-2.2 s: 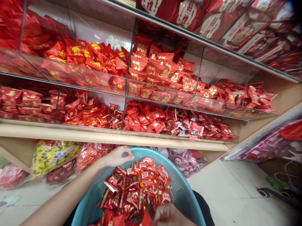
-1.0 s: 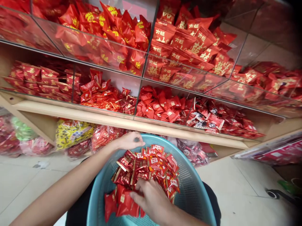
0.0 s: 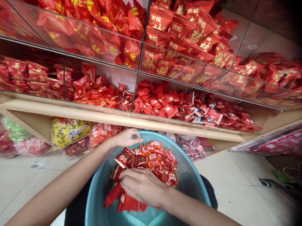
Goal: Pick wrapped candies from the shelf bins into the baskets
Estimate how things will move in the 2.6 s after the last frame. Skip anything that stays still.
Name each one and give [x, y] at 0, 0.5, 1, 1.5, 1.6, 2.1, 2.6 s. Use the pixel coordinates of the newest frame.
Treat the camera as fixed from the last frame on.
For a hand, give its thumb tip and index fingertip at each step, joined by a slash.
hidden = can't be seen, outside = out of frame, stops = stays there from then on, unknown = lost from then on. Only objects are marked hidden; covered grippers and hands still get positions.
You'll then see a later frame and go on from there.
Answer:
red candy packet with gold emblem: hidden [130, 197] [127, 193] [129, 185] [129, 184] [138, 178] [145, 197]
right hand: [124, 188]/[124, 191] [141, 203]/[144, 200] [136, 195]/[140, 196] [138, 185]/[141, 188] [138, 184]/[141, 187] [147, 181]/[151, 185] [153, 196]/[157, 196]

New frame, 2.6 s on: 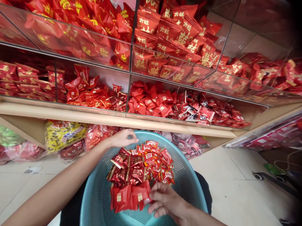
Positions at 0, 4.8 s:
right hand: [148, 194]/[153, 194] [160, 115]/[158, 112]

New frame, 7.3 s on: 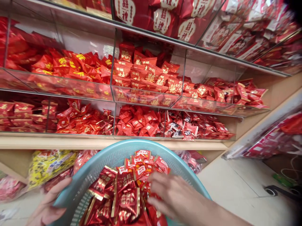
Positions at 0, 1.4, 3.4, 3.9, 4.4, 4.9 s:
blue plastic basket: [134, 204] hidden [134, 207] [133, 209] [132, 211] [132, 214]
red candy packet with gold emblem: hidden hidden [144, 119] [135, 155] [150, 208] [148, 210]
right hand: [151, 198]/[154, 196] [158, 169]/[159, 170] [149, 114]/[148, 118] [142, 144]/[143, 150] [150, 191]/[158, 195] [150, 219]/[150, 200]

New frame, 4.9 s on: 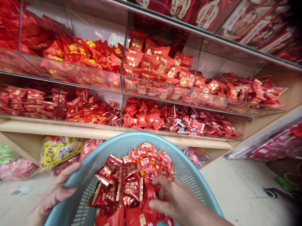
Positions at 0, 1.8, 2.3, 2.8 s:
red candy packet with gold emblem: hidden [142, 179] [133, 219] [121, 214]
right hand: [153, 204]/[152, 188] [145, 161]/[145, 164] [124, 209]/[123, 216] [118, 206]/[114, 202]

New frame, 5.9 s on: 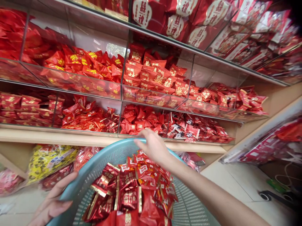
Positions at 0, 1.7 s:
right hand: [136, 140]/[139, 138] [153, 137]/[154, 134]

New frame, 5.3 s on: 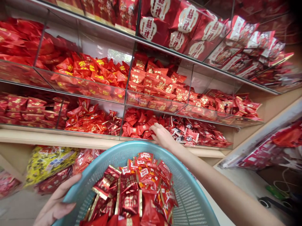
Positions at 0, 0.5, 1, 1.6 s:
blue plastic basket: [136, 204] [135, 205] [135, 205] [134, 216]
red candy packet with gold emblem: hidden [147, 134] [152, 127] [148, 209]
right hand: [154, 135]/[151, 132] [148, 133]/[149, 135] [157, 123]/[157, 126] [157, 202]/[167, 206]

